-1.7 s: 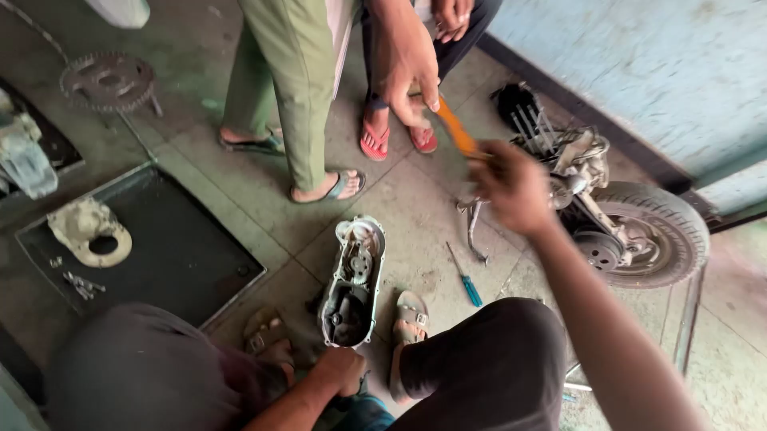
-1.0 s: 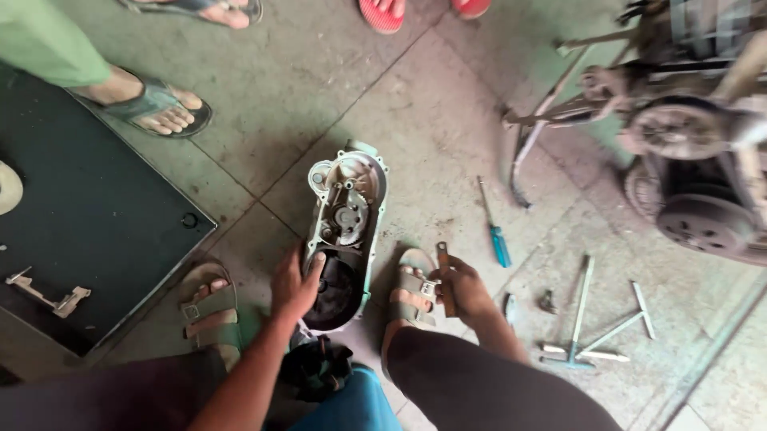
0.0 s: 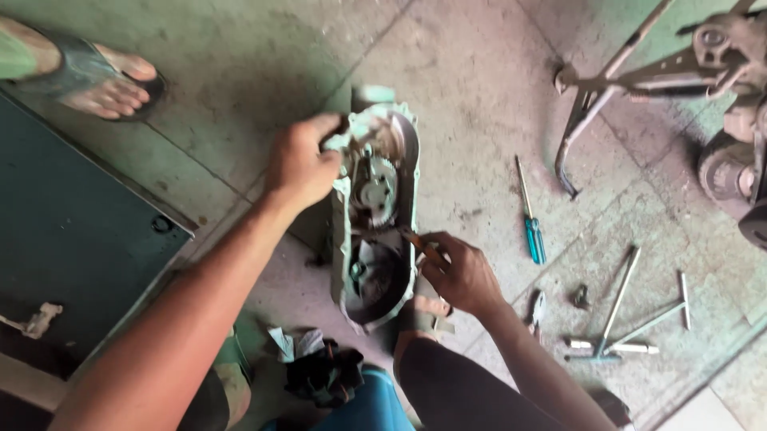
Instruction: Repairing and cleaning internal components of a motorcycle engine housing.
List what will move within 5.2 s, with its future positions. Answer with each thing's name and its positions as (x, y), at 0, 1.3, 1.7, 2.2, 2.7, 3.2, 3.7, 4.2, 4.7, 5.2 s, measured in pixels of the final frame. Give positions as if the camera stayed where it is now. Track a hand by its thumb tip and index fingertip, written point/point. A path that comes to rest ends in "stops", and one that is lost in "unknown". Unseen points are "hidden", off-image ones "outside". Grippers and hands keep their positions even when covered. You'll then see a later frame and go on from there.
silver metal engine side cover: (376, 215) (391, 197) (390, 198) (401, 220) (394, 168) (384, 168) (382, 165) (388, 162) (392, 160) (397, 163)
orange hacksaw blade piece: (425, 249) hidden hidden (411, 174) (412, 194) (392, 186) (383, 198) (366, 214) (391, 202) (370, 218)
left hand: (331, 147)/(343, 118) (339, 240)/(346, 220) (355, 278)/(336, 184) (421, 223)/(394, 162) (426, 167)/(401, 110) (427, 143)/(397, 95) (409, 132)/(380, 82) (420, 139)/(391, 87) (439, 154)/(407, 97) (442, 161)/(416, 105)
right hand: (423, 264)/(425, 239) (399, 234)/(410, 215) (423, 199)/(428, 188) (405, 189)/(413, 168) (414, 215)/(417, 175) (400, 206)/(397, 173) (387, 212)/(387, 182) (376, 230)/(361, 202) (400, 209)/(391, 182) (389, 230)/(364, 207)

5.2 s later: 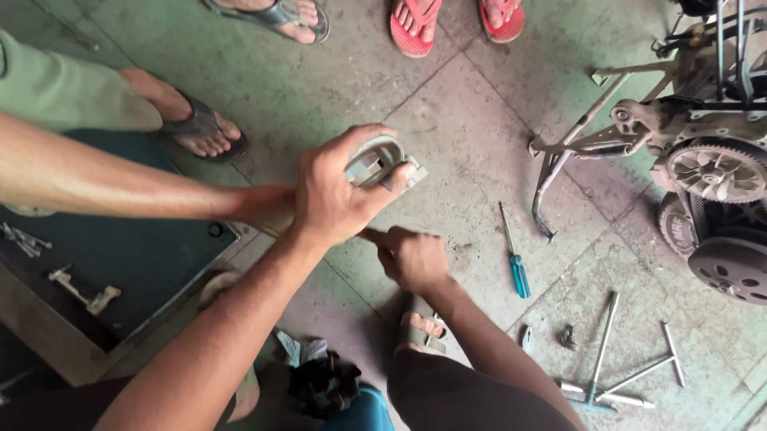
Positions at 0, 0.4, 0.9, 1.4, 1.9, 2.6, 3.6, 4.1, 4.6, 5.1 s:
silver metal engine side cover: (378, 171) (375, 171) (370, 168) (370, 168) (371, 170) (369, 168) (368, 170) (368, 167) (363, 167) (361, 180)
orange hacksaw blade piece: (369, 236) (381, 226) (367, 237) (364, 232) (368, 220) hidden hidden (358, 223) (358, 219) (359, 215)
left hand: (406, 169)/(389, 133) (401, 167)/(382, 132) (399, 165)/(381, 131) (399, 163)/(385, 131) (397, 163)/(381, 130) (397, 162)/(379, 128) (392, 159)/(375, 125) (396, 159)/(374, 130) (387, 156)/(372, 124) (379, 148)/(358, 120)
right hand: (384, 247)/(365, 225) (392, 235)/(376, 225) (388, 237)/(389, 227) (370, 244)/(359, 223) (367, 228)/(366, 218) (366, 230)/(376, 234) (366, 226)/(367, 223) (365, 229)/(365, 221) (361, 247)/(346, 227) (381, 241)/(365, 211)

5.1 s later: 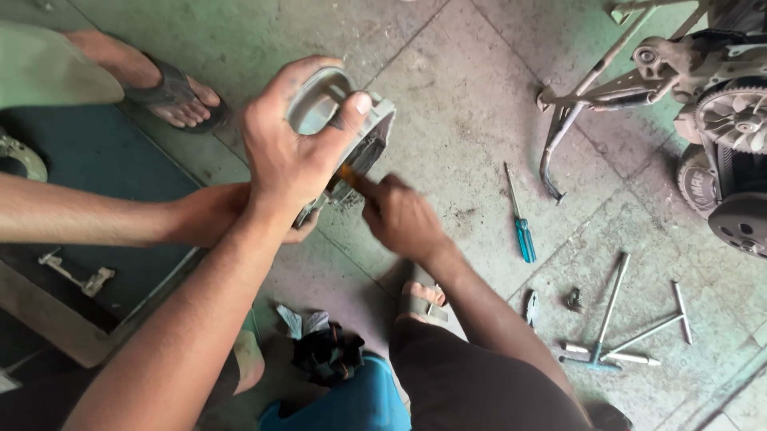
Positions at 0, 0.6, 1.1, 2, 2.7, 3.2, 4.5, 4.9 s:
silver metal engine side cover: (345, 138) (337, 131) (330, 130) (330, 129) (330, 131) (326, 130) (327, 129) (330, 147)
orange hacksaw blade piece: (351, 178) (357, 157) (341, 160) (342, 148) (346, 146) (348, 165) (357, 159) (368, 157)
left hand: (362, 99)/(336, 67) (335, 85)/(307, 58) (324, 78)/(296, 53) (326, 78)/(300, 53) (322, 77)/(295, 53) (321, 75)/(292, 53) (322, 76)/(296, 56) (326, 105)/(318, 79)
right hand: (376, 205)/(358, 174) (353, 186)/(356, 153) (340, 185)/(343, 149) (335, 186)/(335, 150) (338, 176)/(335, 147) (346, 181)/(339, 165) (361, 183)/(356, 148) (376, 188)/(362, 162)

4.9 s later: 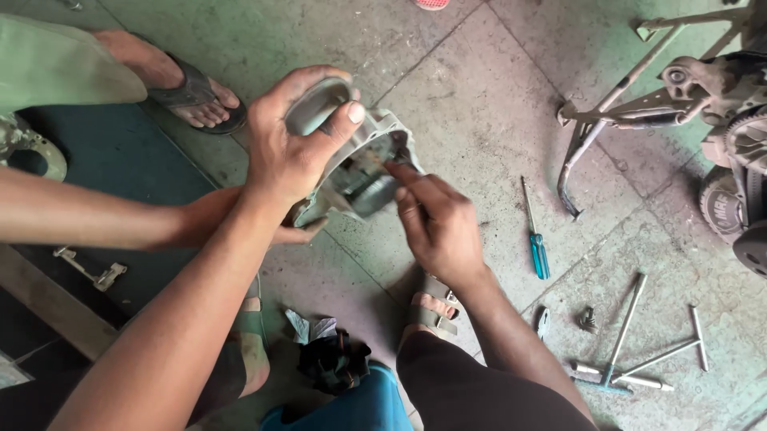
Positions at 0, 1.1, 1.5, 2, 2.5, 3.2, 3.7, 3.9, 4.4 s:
silver metal engine side cover: (354, 156) (365, 193) (379, 165) (378, 193) (410, 185) (434, 188) stops
orange hacksaw blade piece: (389, 168) (477, 235) (508, 213) (445, 233) (434, 219) (461, 226) (513, 258) (675, 250) (552, 254)
left hand: (354, 115)/(346, 88) (396, 298)/(399, 290) (386, 151)/(367, 116) (391, 142)/(366, 116) (458, 152)/(432, 125) (475, 140)/(449, 125) (481, 146)/(456, 128) (477, 146)/(452, 130) (479, 134)/(453, 119)
right hand: (395, 198)/(383, 171) (494, 259)/(486, 247) (512, 248)/(507, 231) (466, 260)/(465, 231) (453, 242)/(446, 213) (472, 239)/(477, 226) (547, 276)/(556, 263) (669, 289)/(698, 271) (584, 234)/(574, 229)

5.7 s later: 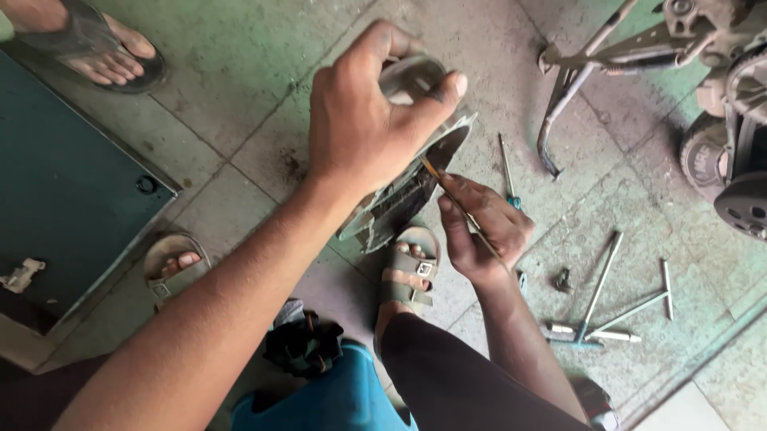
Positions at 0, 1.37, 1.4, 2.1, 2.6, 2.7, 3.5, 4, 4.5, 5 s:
orange hacksaw blade piece: (465, 214) (466, 210) (468, 212) (484, 211) (455, 218) (467, 219) (473, 228) (449, 226) (453, 231) (468, 230)
left hand: (455, 82)/(423, 67) (455, 89)/(422, 74) (455, 89)/(421, 74) (452, 94)/(416, 78) (448, 89)/(414, 78) (454, 92)/(420, 78) (452, 106)/(415, 86) (445, 102)/(409, 82) (444, 106)/(408, 88) (453, 118)/(417, 95)
right hand: (444, 195)/(447, 178) (433, 183)/(433, 169) (433, 183)/(433, 170) (458, 191)/(452, 179) (428, 191)/(428, 179) (437, 190)/(431, 176) (432, 203)/(433, 185) (425, 203)/(422, 183) (427, 214)/(420, 195) (435, 203)/(436, 186)

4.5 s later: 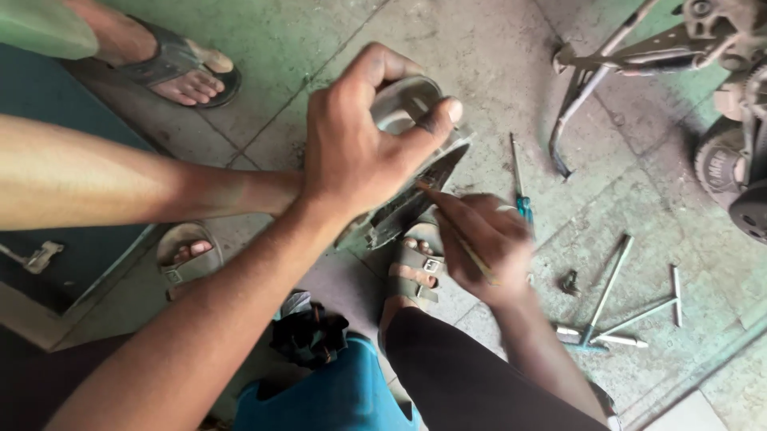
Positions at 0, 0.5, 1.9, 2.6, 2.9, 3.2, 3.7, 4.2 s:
silver metal engine side cover: (410, 170) (416, 170) (403, 175) (407, 177) (402, 177) (406, 173) (409, 181) (393, 175)
orange hacksaw blade piece: (460, 235) (475, 234) (485, 225) (481, 225) (472, 229) (463, 237) (463, 242) (467, 230)
left hand: (453, 110)/(417, 92) (462, 123)/(427, 99) (444, 120)/(410, 99) (447, 126)/(412, 102) (438, 122)/(405, 97) (442, 125)/(407, 99) (452, 138)/(419, 112) (422, 122)/(390, 106)
right hand: (435, 217)/(429, 198) (443, 206)/(444, 189) (451, 214)/(455, 196) (437, 202)/(439, 183) (433, 202)/(434, 185) (445, 218)/(442, 198) (437, 212)/(433, 191) (449, 220)/(448, 204)

